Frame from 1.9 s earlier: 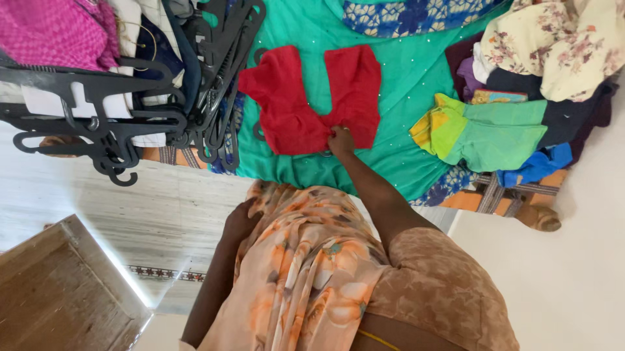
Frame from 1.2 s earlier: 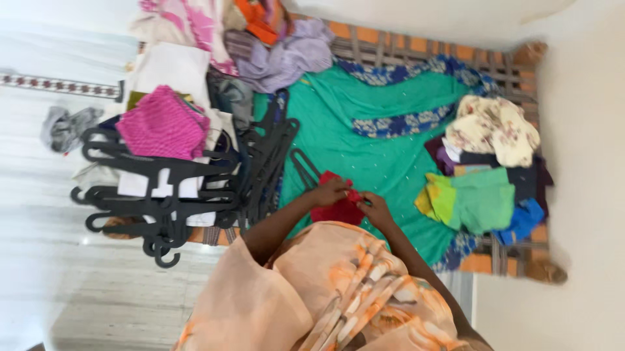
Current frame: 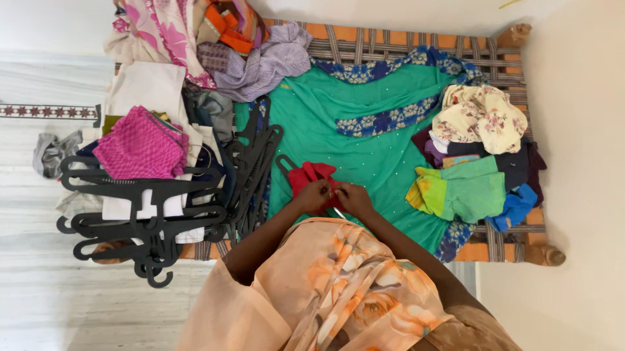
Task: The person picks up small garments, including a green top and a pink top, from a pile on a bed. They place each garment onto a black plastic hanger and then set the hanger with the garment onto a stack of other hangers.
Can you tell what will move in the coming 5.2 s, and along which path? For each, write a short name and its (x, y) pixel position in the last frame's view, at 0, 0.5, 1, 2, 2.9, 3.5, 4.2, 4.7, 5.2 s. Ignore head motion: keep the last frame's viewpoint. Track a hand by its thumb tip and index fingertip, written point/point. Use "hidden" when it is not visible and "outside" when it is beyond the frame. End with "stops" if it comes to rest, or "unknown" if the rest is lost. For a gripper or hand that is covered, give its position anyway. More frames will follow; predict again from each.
red blouse: (316, 183) (324, 181) (316, 199) (320, 191) (328, 193) (323, 191) (334, 196) (334, 187) (334, 189)
left hand: (330, 191)/(329, 191) (327, 199)/(325, 193) (326, 199)/(323, 197) (327, 198)/(328, 199) (329, 196)/(332, 198) (326, 194)/(328, 198) (335, 190)/(339, 192) (338, 190)/(342, 192) (333, 194)/(333, 190)
right hand: (336, 191)/(338, 189) (340, 183)/(336, 183) (331, 194)/(331, 191) (334, 197)/(332, 199) (333, 190)/(334, 201) (329, 196)/(330, 205) (347, 186)/(348, 201) (347, 185)/(345, 199) (344, 181)/(336, 195)

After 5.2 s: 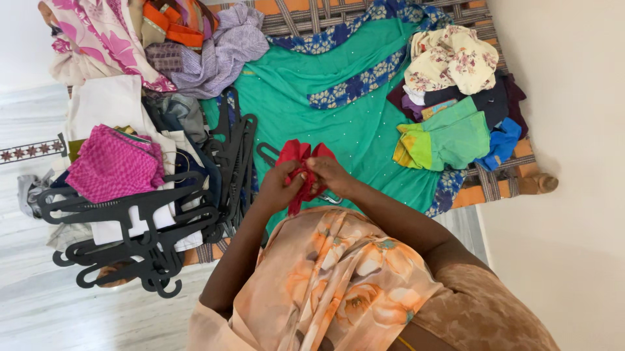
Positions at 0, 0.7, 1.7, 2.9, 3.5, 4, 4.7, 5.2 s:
red blouse: (304, 171) (305, 174) (297, 178) (306, 179) (308, 172) (306, 178) (304, 167) (316, 186)
left hand: (303, 176)/(303, 171) (285, 161)/(289, 156) (243, 223)/(235, 216) (302, 189)/(289, 152) (308, 175)/(308, 166) (301, 170)/(303, 171) (276, 170)/(272, 155) (297, 176)/(301, 169)
right hand: (313, 159)/(308, 176) (327, 143)/(332, 160) (349, 145)/(357, 145) (307, 162)/(299, 161) (307, 157)/(299, 136) (306, 155)/(302, 144) (332, 150)/(333, 147) (316, 166)/(311, 160)

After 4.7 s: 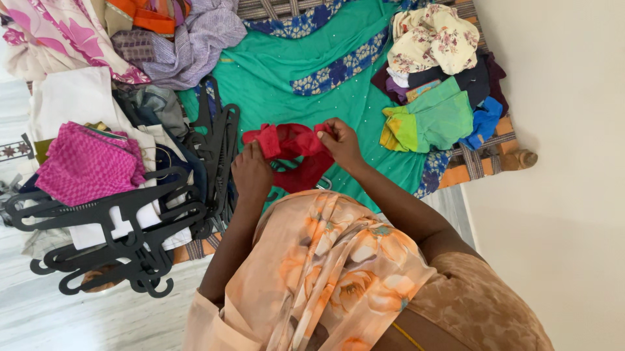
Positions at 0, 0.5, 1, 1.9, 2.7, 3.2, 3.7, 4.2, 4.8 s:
red blouse: (292, 153) (304, 171) (294, 156) (292, 160) (306, 156) (296, 156) (291, 168) (282, 145) (286, 163)
left hand: (263, 158)/(258, 142) (283, 162)/(287, 155) (280, 162)/(282, 160) (276, 166)/(280, 163) (258, 165)/(254, 161) (263, 170)/(267, 167) (266, 167)/(261, 161) (267, 162)/(260, 154) (283, 162)/(273, 146)
right hand: (319, 134)/(320, 131) (303, 151)/(298, 145) (298, 170)/(299, 165) (296, 178)/(300, 173) (344, 115)/(341, 113) (321, 132)/(317, 137) (305, 150)/(302, 154) (293, 173)/(291, 160) (294, 160)/(294, 153)

